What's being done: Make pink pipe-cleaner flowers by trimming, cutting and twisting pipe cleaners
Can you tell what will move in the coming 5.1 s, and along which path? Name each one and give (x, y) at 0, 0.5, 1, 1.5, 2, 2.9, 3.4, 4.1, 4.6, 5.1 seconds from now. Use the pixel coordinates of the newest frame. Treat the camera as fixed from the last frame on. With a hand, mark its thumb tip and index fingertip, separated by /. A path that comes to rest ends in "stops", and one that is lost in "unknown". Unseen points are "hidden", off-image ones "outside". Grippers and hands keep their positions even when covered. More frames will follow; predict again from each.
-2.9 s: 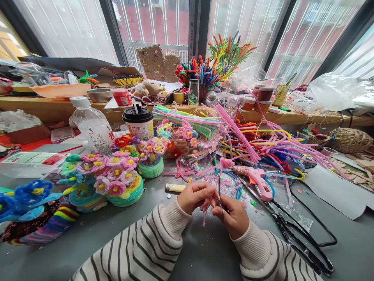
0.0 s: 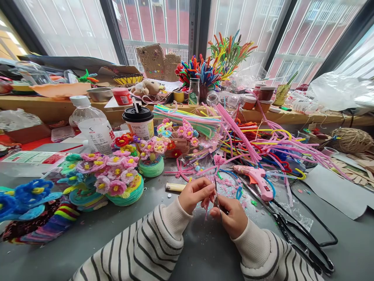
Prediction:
right hand: (210, 209)/(212, 215) (208, 206)/(224, 214) (209, 208)/(219, 218) (212, 211)/(210, 216) (216, 211)/(206, 213) (213, 206)/(209, 213) (211, 209)/(212, 217) (214, 208)/(204, 212) (213, 210)/(207, 213) (213, 208)/(208, 213)

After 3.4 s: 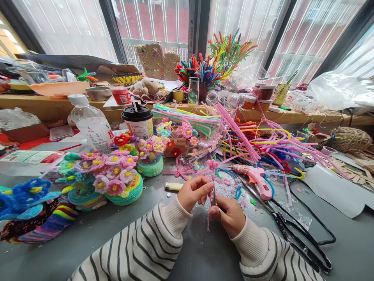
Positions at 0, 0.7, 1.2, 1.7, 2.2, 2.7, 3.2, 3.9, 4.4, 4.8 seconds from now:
right hand: (210, 208)/(211, 216) (214, 207)/(203, 211) (212, 209)/(206, 212) (212, 208)/(207, 212) (211, 206)/(214, 214) (211, 207)/(212, 214) (210, 205)/(217, 216) (212, 210)/(203, 211) (211, 207)/(211, 214) (211, 204)/(218, 215)

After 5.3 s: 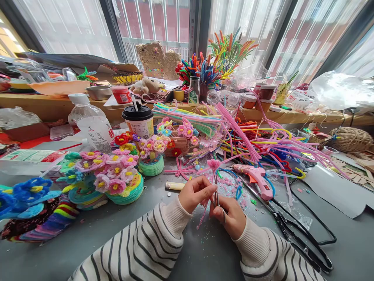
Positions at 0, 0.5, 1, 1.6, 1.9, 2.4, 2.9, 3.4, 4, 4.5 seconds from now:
pink pipe-cleaner flower with stem: (213, 182) (213, 182) (215, 181) (217, 182) (218, 183) (217, 181) (217, 181) (214, 180) (202, 172) (202, 172)
small metal scissors: (216, 197) (217, 197) (219, 196) (218, 198) (219, 198) (219, 197) (219, 197) (219, 199) (210, 207) (209, 209)
left hand: (218, 188)/(210, 193) (219, 188)/(210, 194) (219, 190)/(214, 191) (218, 189)/(212, 196) (220, 191)/(213, 198) (220, 189)/(213, 195) (218, 189)/(214, 197) (217, 187)/(212, 192) (205, 177)/(201, 184) (205, 175)/(202, 182)
right hand: (215, 209)/(212, 218) (211, 206)/(217, 216) (211, 202)/(221, 215) (219, 207)/(213, 215) (220, 208)/(215, 215) (216, 207)/(218, 215) (215, 208)/(215, 214) (218, 209)/(215, 221) (207, 227)/(210, 229) (199, 225)/(219, 225)

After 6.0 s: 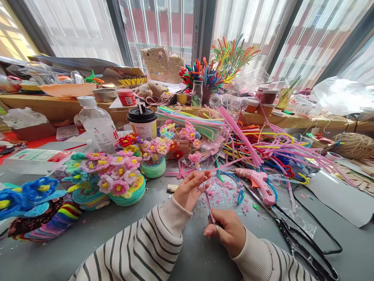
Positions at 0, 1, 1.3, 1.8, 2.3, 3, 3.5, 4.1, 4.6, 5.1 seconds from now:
small metal scissors: (210, 212) (212, 213) (211, 216) (210, 213) (211, 213) (212, 211) (221, 200) (223, 199) (209, 215) (209, 218)
left hand: (202, 176)/(199, 181) (204, 177)/(202, 182) (205, 178)/(205, 183) (203, 176)/(206, 180) (204, 177)/(207, 181) (205, 178)/(208, 180) (199, 173)/(202, 175) (207, 178)/(208, 178) (202, 176)/(204, 176) (202, 175)/(203, 176)
right hand: (204, 229)/(218, 235) (213, 234)/(213, 241) (211, 240)/(217, 242) (209, 232)/(215, 238) (212, 235)/(213, 241) (208, 227)/(217, 237) (213, 214)/(215, 229) (214, 209)/(209, 222) (213, 245)/(204, 245) (213, 250)/(208, 251)

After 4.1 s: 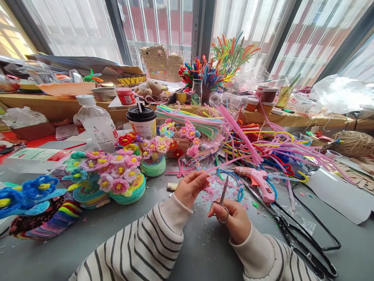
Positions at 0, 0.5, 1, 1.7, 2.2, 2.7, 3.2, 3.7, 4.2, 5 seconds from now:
pink pipe-cleaner flower with stem: (202, 173) (200, 172) (200, 171) (194, 168) stops
small metal scissors: (223, 197) (209, 213) (209, 216) (211, 214) (210, 211) (211, 210) (211, 212) (212, 208) stops
left hand: (207, 177)/(207, 176) (202, 174)/(204, 174) (201, 174)/(203, 174) (197, 171)/(198, 170) (195, 169)/(196, 169) (198, 171)/(200, 171) (199, 172)/(202, 172) (197, 170)/(200, 170) stops
right hand: (213, 207)/(209, 220) (213, 242)/(204, 243) (212, 247)/(208, 249) (203, 227)/(219, 235) (203, 223)/(220, 233) (214, 228)/(211, 244) (213, 228)/(217, 246) (215, 225)/(218, 241) (211, 221)/(220, 232) (209, 222)/(219, 234)

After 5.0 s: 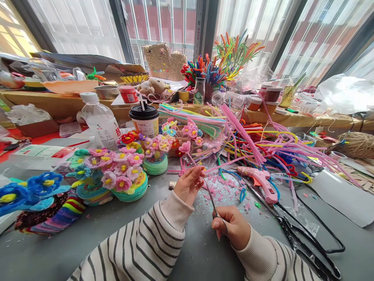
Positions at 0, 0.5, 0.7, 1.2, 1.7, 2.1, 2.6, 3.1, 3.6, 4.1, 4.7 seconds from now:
pink pipe-cleaner flower with stem: (196, 166) (192, 164) (192, 164) (193, 164) (194, 164) (191, 164) (191, 164) (190, 163) (192, 162) (209, 173) (219, 185)
small metal scissors: (214, 207) (211, 215) (215, 211) (211, 213) (212, 214) (214, 212) (215, 212) (215, 209) (216, 203) (222, 197) (221, 202)
left hand: (199, 169)/(201, 169) (193, 165)/(196, 165) (194, 166)/(196, 167) (196, 166)/(198, 169) (198, 168)/(200, 169) (194, 167)/(197, 167) (194, 166)/(198, 166) (192, 164)/(195, 163) (195, 167)/(199, 166) (213, 179)/(211, 184) (222, 193)/(213, 198)
right hand: (211, 222)/(222, 233) (217, 237)/(218, 252) (220, 232)/(218, 248) (217, 234)/(217, 253) (222, 235)/(222, 257) (217, 234)/(223, 241) (220, 233)/(223, 251) (217, 225)/(221, 241) (219, 216)/(223, 237) (227, 212)/(218, 230) (223, 218)/(218, 229)

